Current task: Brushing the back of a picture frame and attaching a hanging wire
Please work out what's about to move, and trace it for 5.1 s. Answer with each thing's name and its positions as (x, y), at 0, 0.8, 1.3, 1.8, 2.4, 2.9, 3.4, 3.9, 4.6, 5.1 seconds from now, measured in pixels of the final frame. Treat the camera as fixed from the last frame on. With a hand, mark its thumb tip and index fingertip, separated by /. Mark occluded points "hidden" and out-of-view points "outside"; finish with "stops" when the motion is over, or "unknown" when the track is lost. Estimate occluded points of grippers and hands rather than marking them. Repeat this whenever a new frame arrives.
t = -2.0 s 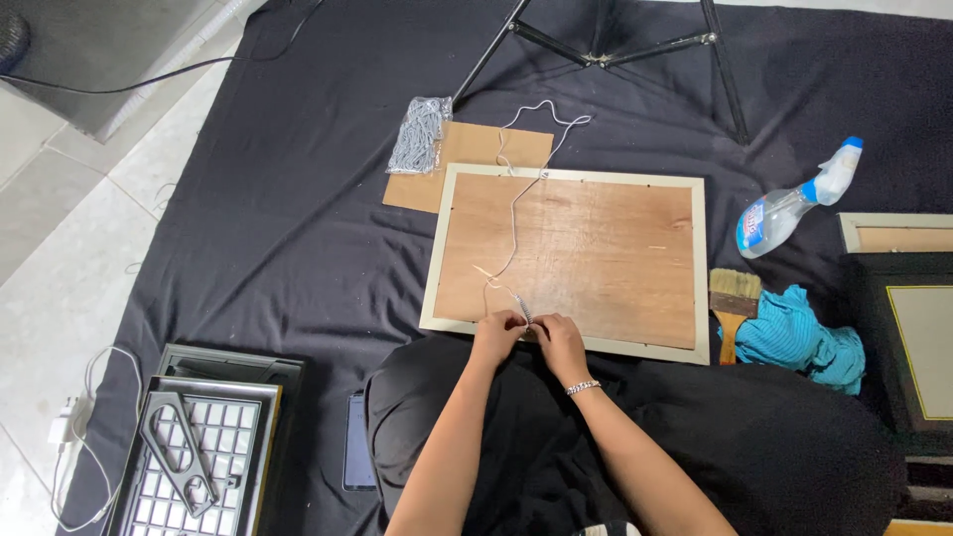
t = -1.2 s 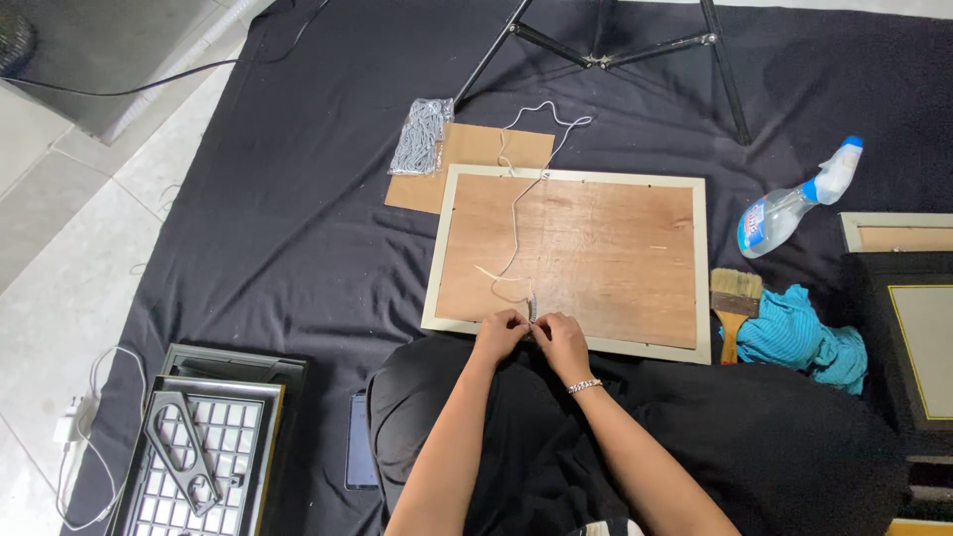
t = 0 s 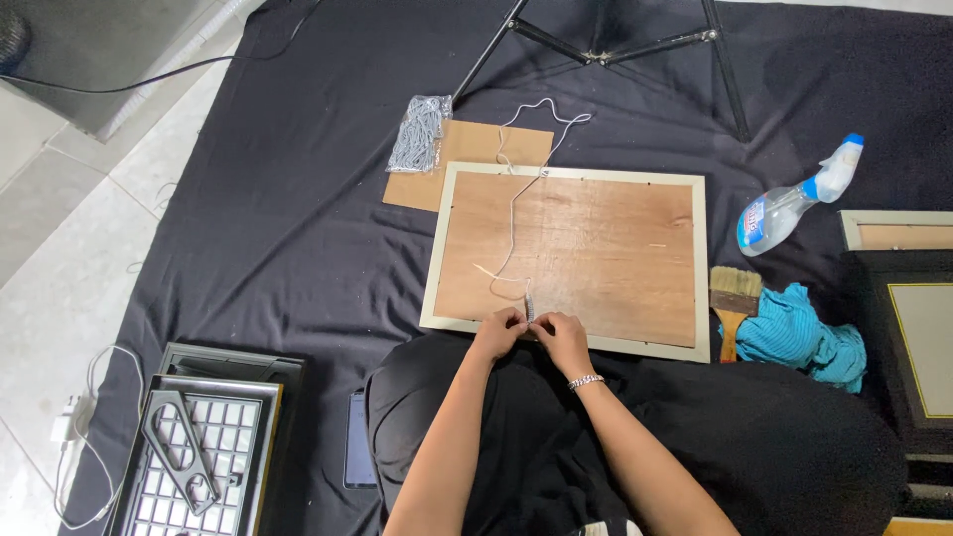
white hanging cord: (512, 203) (513, 204) (513, 203) (513, 205) (510, 203) (520, 204) (541, 210) (563, 203) stops
right hand: (529, 325)/(536, 326) (530, 331)/(534, 325) (531, 331)/(537, 325) (533, 330)/(543, 325) (539, 319)/(539, 315) (545, 306)/(545, 310) (550, 332)/(544, 327) (557, 317)/(568, 316) (556, 310)/(564, 318) (553, 314)/(560, 319)

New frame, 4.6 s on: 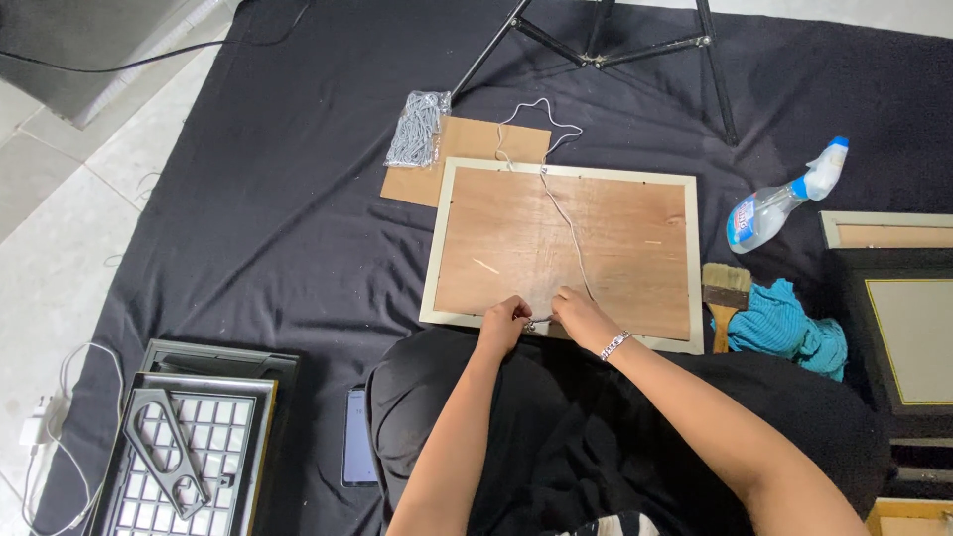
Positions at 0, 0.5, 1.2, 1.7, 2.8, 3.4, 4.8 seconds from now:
left hand: (526, 322)/(529, 316) (527, 323)/(528, 317) (527, 323)/(529, 317) (525, 322)/(528, 317) (503, 303)/(492, 289) (510, 316)/(506, 312) (432, 276)/(415, 268)
right hand: (552, 308)/(560, 316) (548, 313)/(555, 318) (550, 311)/(551, 314) (546, 317)/(553, 315) (597, 290)/(598, 271) (575, 386)/(575, 367) (670, 299)/(697, 308)

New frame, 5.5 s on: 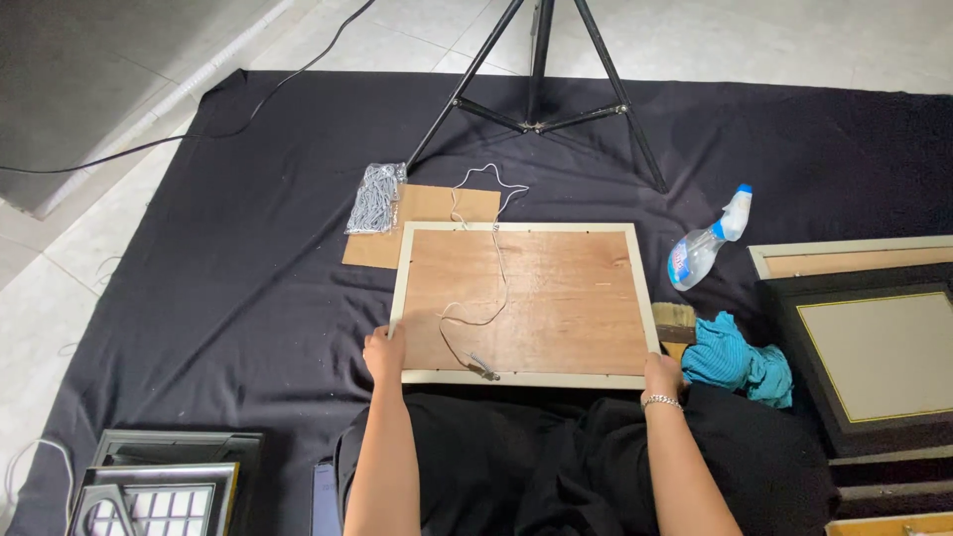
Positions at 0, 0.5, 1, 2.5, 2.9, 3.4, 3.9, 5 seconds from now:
cream picture frame with plywood back: (521, 302) (515, 296) (452, 280) (457, 272) (499, 277) (574, 279) (589, 282) (580, 283)
white hanging cord: (502, 268) (497, 268) (438, 266) (453, 260) (498, 262) (561, 263) (570, 273) (564, 311)
left hand: (402, 324)/(392, 330) (396, 323)/(386, 337) (343, 346)/(338, 361) (374, 350)/(373, 356) (463, 371)/(474, 367) (618, 383)/(615, 378) (525, 285)/(537, 286) (477, 249)/(464, 252)
right hand: (652, 355)/(651, 357) (645, 333)/(650, 337) (588, 279)/(595, 278) (582, 278)/(593, 266) (543, 445)/(531, 445) (557, 421)/(548, 418) (605, 377)/(571, 381) (598, 382)/(571, 386)

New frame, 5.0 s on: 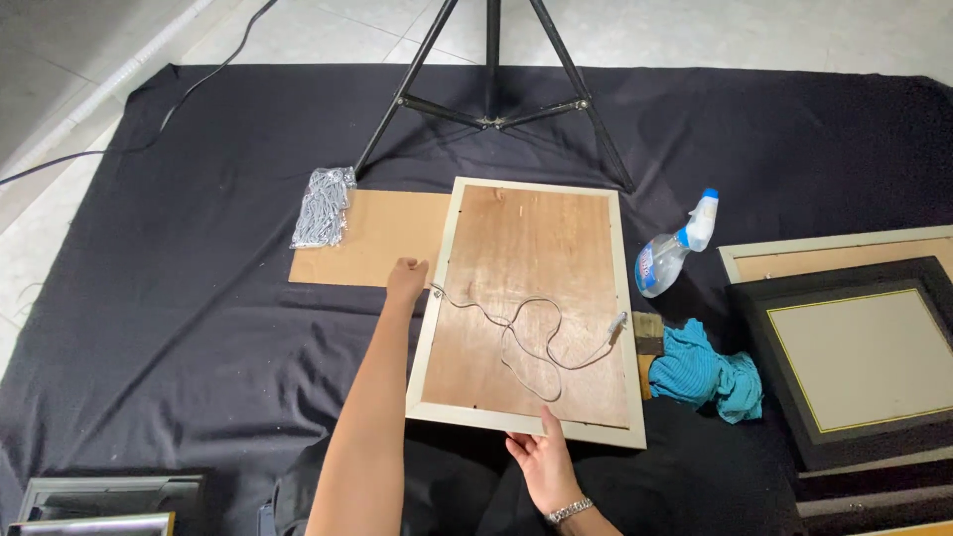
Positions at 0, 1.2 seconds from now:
cream picture frame with plywood back: (530, 301) (448, 340)
white hanging cord: (521, 325) (473, 357)
left hand: (425, 262)/(414, 264) (334, 361)/(346, 367)

